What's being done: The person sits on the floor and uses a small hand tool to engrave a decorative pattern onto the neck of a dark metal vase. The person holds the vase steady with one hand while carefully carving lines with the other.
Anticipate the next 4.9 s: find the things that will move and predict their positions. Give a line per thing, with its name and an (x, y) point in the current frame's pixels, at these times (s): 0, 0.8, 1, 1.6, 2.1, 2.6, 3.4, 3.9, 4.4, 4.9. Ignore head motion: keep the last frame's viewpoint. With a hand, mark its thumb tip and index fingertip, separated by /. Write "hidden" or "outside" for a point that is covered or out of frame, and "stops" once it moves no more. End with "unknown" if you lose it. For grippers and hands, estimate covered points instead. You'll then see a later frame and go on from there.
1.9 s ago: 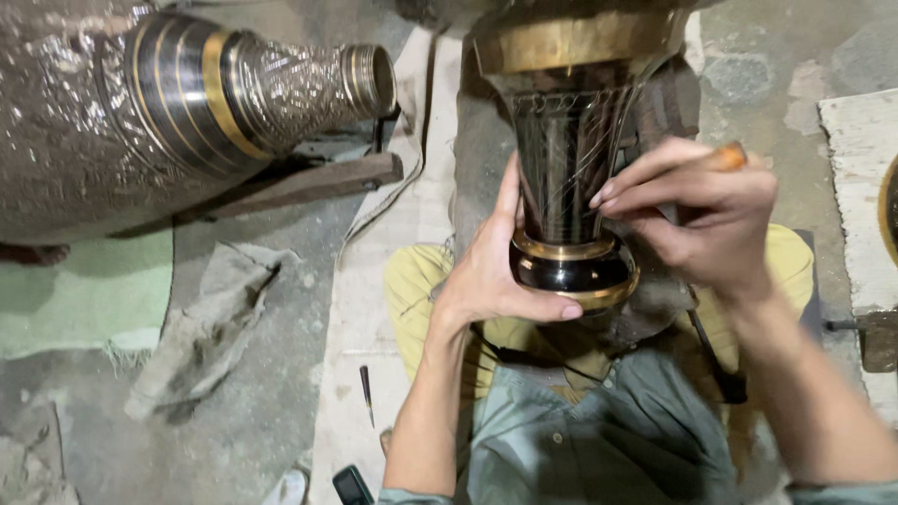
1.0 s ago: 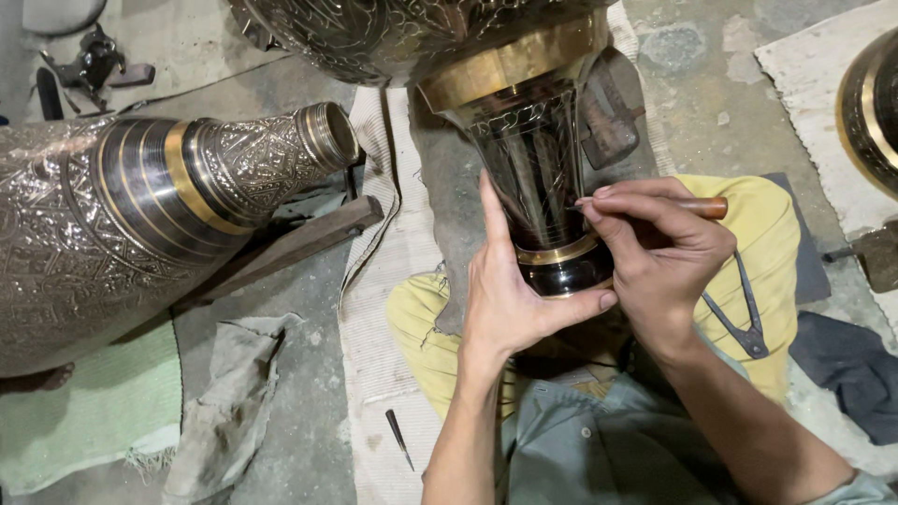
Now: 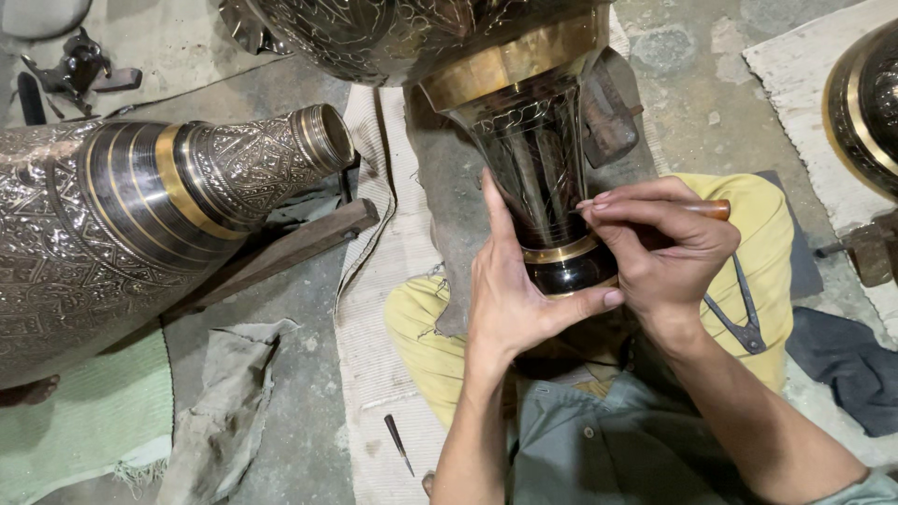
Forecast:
black and gold metal vase: (519, 90) (521, 89) (526, 86) (527, 84) (527, 78) (529, 74) (530, 81) stops
engraving tool with orange wooden handle: (659, 209) (654, 213) (656, 209) (661, 205) (665, 174) (650, 127) (647, 139) stops
left hand: (620, 291)/(477, 160) (616, 293)/(479, 163) (616, 296)/(484, 157) (599, 304)/(487, 156) (661, 282)/(484, 169) stops
right hand: (595, 206)/(599, 209) (592, 216)/(594, 211) (592, 214)/(596, 211) (602, 213)/(610, 210) (621, 187)/(629, 183) (585, 143)/(594, 127) (589, 153)/(589, 157) (585, 155)/(588, 158) (593, 157)/(588, 165) (585, 159)/(589, 169)

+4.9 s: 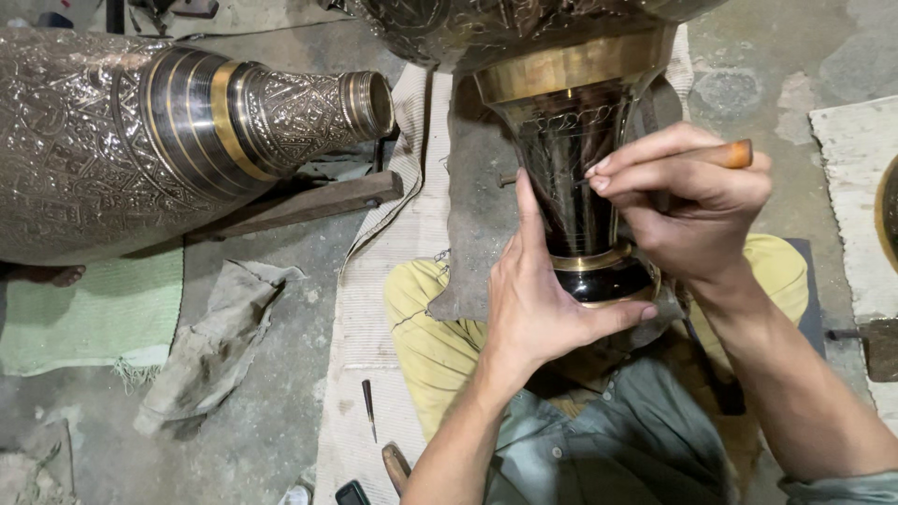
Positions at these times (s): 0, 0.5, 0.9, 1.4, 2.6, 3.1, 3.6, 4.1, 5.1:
engraving tool with orange wooden handle: (671, 167) (670, 171) (670, 180) (672, 188) (683, 151) (683, 154) (682, 163) (677, 183) (674, 175)
right hand: (604, 172)/(604, 182) (614, 181)/(605, 191) (620, 192)/(612, 202) (628, 201)/(620, 214) (620, 154)/(637, 156) (622, 156)/(639, 171) (618, 166)/(638, 185) (615, 187)/(629, 207) (611, 174)/(615, 199)

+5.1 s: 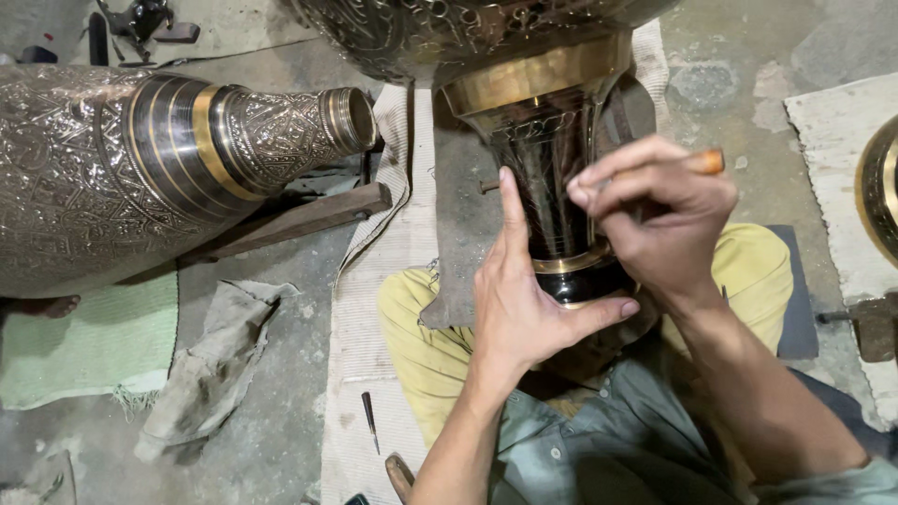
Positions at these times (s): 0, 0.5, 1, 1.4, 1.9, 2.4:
engraving tool with orange wooden handle: (645, 177) (630, 154) (643, 154) (645, 160) (650, 165) (652, 172)
right hand: (584, 178)/(589, 204) (560, 157)/(567, 178) (576, 158)/(580, 187) (580, 166)/(585, 194) (594, 176)/(591, 200) (586, 185)/(597, 208)

